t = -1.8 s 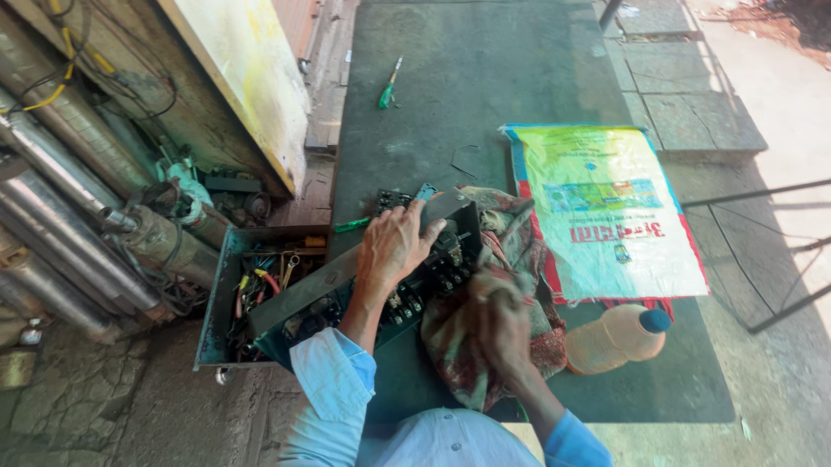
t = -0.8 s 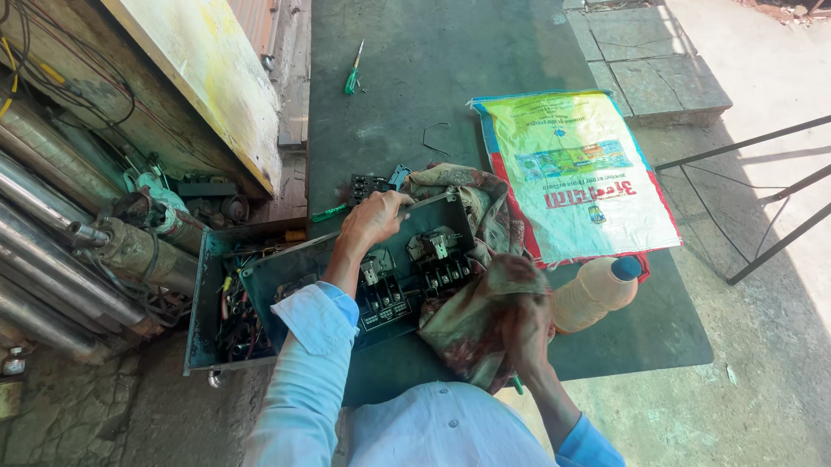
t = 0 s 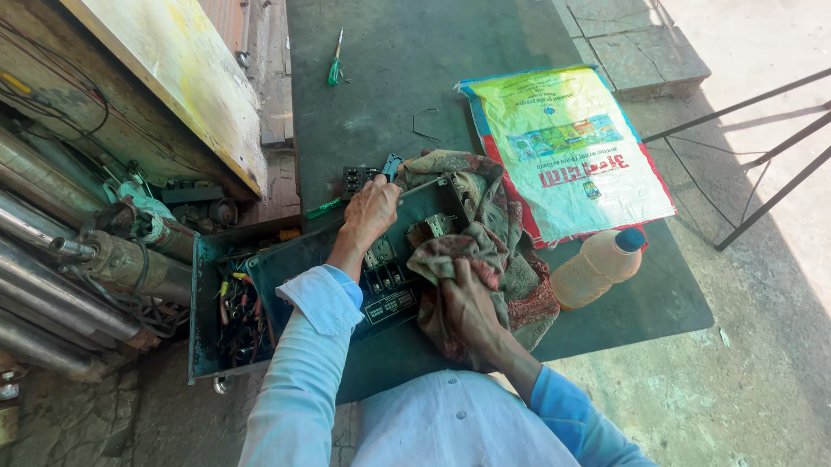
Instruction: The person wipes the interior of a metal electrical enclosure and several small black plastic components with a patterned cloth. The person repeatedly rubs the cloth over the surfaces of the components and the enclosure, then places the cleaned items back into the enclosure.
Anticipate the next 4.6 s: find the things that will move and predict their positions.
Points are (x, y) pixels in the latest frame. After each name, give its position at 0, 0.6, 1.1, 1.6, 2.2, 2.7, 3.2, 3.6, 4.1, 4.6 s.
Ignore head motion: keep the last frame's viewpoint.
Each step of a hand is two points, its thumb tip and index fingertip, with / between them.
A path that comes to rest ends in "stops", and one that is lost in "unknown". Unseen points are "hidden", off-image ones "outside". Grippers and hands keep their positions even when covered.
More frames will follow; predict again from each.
grey metal electrical enclosure: (364, 269) (353, 300) (360, 310) (365, 308) (353, 318) (357, 320) (360, 315) (363, 314) (355, 323) (354, 324)
red and grey patterned cloth: (487, 253) (480, 256) (476, 251) (475, 250) (464, 249) (466, 251) stops
left hand: (394, 201)/(394, 199) (371, 227)/(369, 225) (371, 238)/(368, 240) (370, 240)/(371, 239) (432, 323)/(433, 293) (427, 309)/(428, 298) (434, 327)/(428, 312) (436, 350)/(432, 336) (430, 347)/(428, 339) (429, 349)/(426, 341)
right hand: (451, 295)/(447, 279) (451, 295)/(444, 285) (440, 304)/(431, 292) (449, 308)/(444, 297) (447, 310)/(445, 281) (447, 309)/(439, 292) (440, 303)/(431, 290) (434, 301)/(434, 290) (425, 303)/(429, 303) (430, 302)/(425, 286)

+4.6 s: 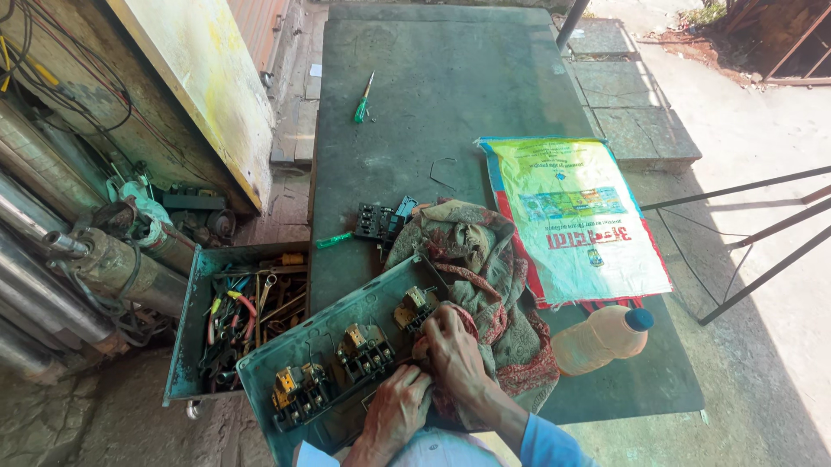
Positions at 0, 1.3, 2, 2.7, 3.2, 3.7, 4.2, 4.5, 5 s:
grey metal electrical enclosure: (353, 358) (352, 355) (359, 352) (357, 354) (368, 344) (378, 350) (372, 343) (364, 347) (361, 343)
left hand: (427, 394)/(425, 385) (432, 387)/(431, 370) (430, 389)/(430, 376) (434, 374)/(430, 354) (452, 346)/(449, 336) (444, 326)/(444, 311) (454, 337)/(451, 325) (470, 369)/(473, 353) (377, 383)/(375, 373)
right hand: (433, 344)/(430, 328) (447, 333)/(438, 303) (444, 348)/(447, 334) (457, 347)/(458, 315) (474, 317)/(475, 292) (465, 312)/(463, 299) (457, 340)/(452, 316) (491, 338)/(481, 322) (429, 394)/(412, 374)

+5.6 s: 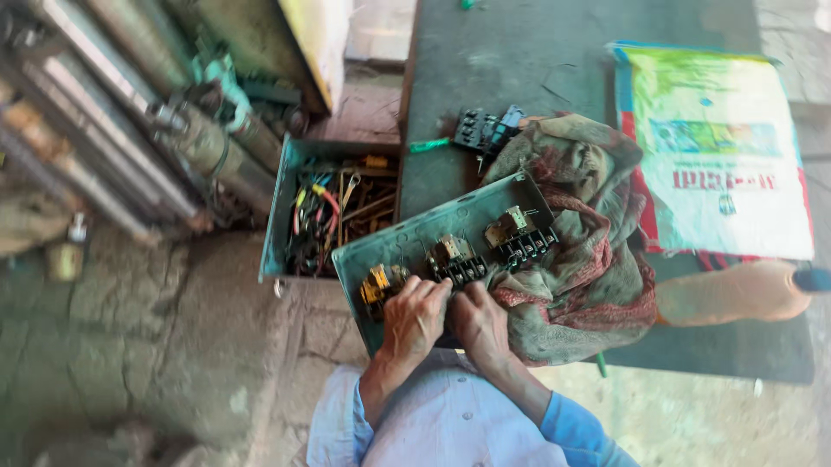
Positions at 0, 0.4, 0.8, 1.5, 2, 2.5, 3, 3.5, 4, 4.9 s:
grey metal electrical enclosure: (448, 263) (445, 264) (440, 264) (441, 264) (447, 266) (442, 269) (435, 269) (438, 273) (436, 278) (430, 281)
red and grey patterned cloth: (574, 244) (571, 254) (566, 254) (565, 256) (566, 264) (564, 250) (554, 245) (558, 248) (553, 248) (514, 257)
left hand: (445, 295)/(446, 282) (438, 302)/(447, 284) (440, 303)/(445, 285) (438, 298)/(441, 278) (405, 282)/(405, 260) (374, 289)/(375, 272) (356, 287)/(356, 271) (366, 284)/(365, 271) (318, 292)/(318, 277) (344, 303)/(343, 290)
right hand: (458, 308)/(459, 303) (455, 309)/(465, 303) (478, 297)/(476, 282) (456, 305)/(478, 274) (463, 325)/(464, 301) (440, 322)/(426, 291) (437, 308)/(429, 288) (469, 288)/(450, 274) (445, 298)/(437, 275) (374, 325)/(359, 315)

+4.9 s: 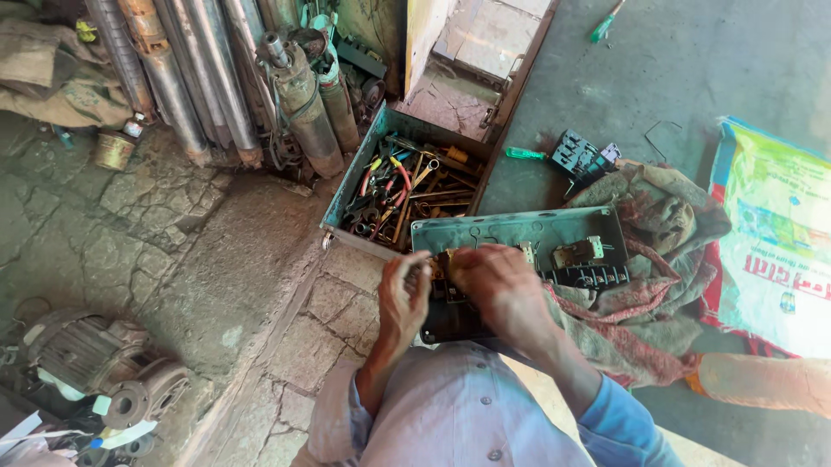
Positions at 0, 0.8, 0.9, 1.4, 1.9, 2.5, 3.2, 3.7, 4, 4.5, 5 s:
left hand: (424, 266)/(424, 253) (452, 286)/(442, 259) (446, 284)/(439, 257) (446, 285)/(441, 254) (461, 280)/(457, 249) stops
right hand: (459, 295)/(448, 281) (475, 294)/(467, 274) (489, 289)/(481, 269) (477, 287)/(462, 259) (502, 291)/(520, 257) (497, 288)/(500, 269) (492, 284)/(497, 271) (474, 285)/(475, 264) (558, 273)/(554, 252) (497, 292)/(492, 260) (588, 272)/(582, 268)

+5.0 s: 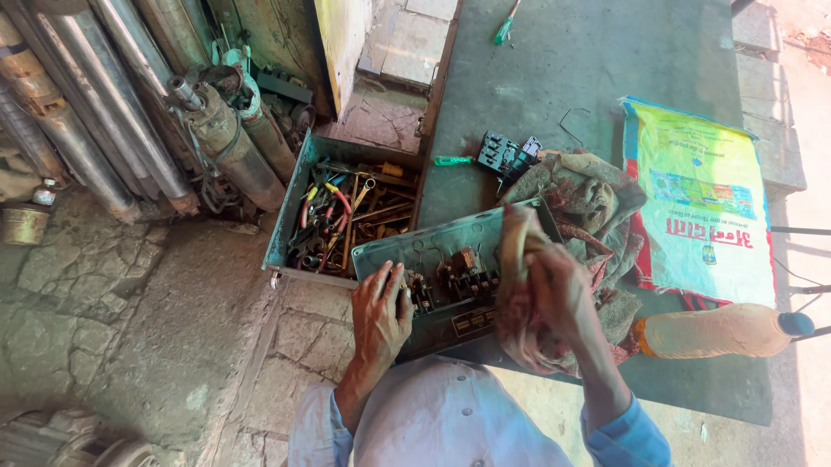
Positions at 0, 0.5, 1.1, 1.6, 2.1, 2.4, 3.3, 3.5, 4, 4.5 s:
red and grey patterned cloth: (571, 262) (566, 269) (565, 262) (567, 263) (575, 257) (568, 259) (564, 260) (563, 262) (562, 263) (569, 237)
left hand: (407, 293)/(398, 263) (409, 289)/(400, 261) (449, 307)/(432, 273) (454, 309)/(442, 277) (457, 311)/(442, 276) (456, 306)/(440, 276) stops
right hand: (520, 264)/(516, 262) (456, 307)/(462, 286) (470, 306)/(478, 273) (476, 305)/(484, 283) (549, 276)/(548, 266) (485, 300)/(492, 273) (477, 293)/(482, 282) (487, 295)/(490, 275) (468, 291)/(471, 270) (583, 244)/(582, 225)

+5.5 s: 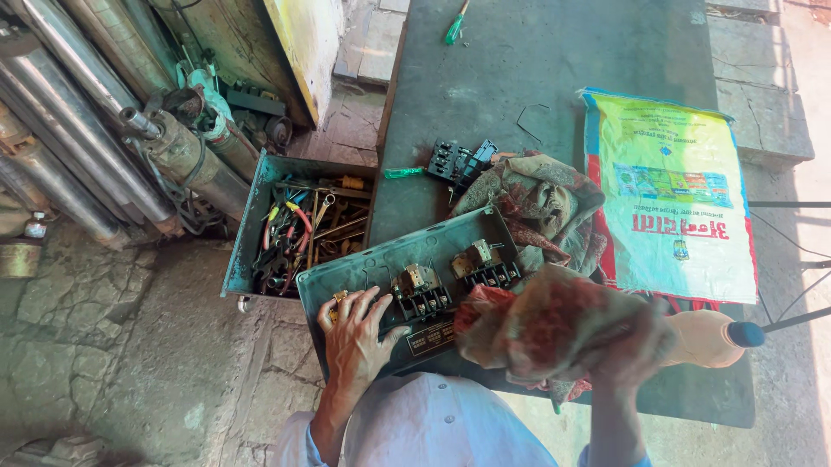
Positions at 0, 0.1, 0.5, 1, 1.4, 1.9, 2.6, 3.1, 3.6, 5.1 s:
red and grey patterned cloth: (548, 285) (528, 280) (523, 290) (533, 287) (531, 278) (537, 271) (540, 276) (534, 276) (532, 276) (542, 280)
left hand: (405, 331)/(386, 296) (405, 331)/(386, 296) (403, 329)/(382, 294) (504, 390)/(519, 347) (508, 386)/(525, 354) (470, 301)/(477, 285) (470, 302)/(473, 282) (474, 298)/(472, 279) (460, 297)/(472, 277) (464, 288)/(470, 272)
right hand: (661, 304)/(628, 312) (597, 286)/(573, 309) (514, 344)/(524, 346) (568, 336)/(575, 355) (534, 360)/(533, 331) (522, 300)/(519, 279) (515, 299)/(521, 270) (571, 309)/(569, 290) (510, 258)/(520, 280) (496, 318)/(509, 294)

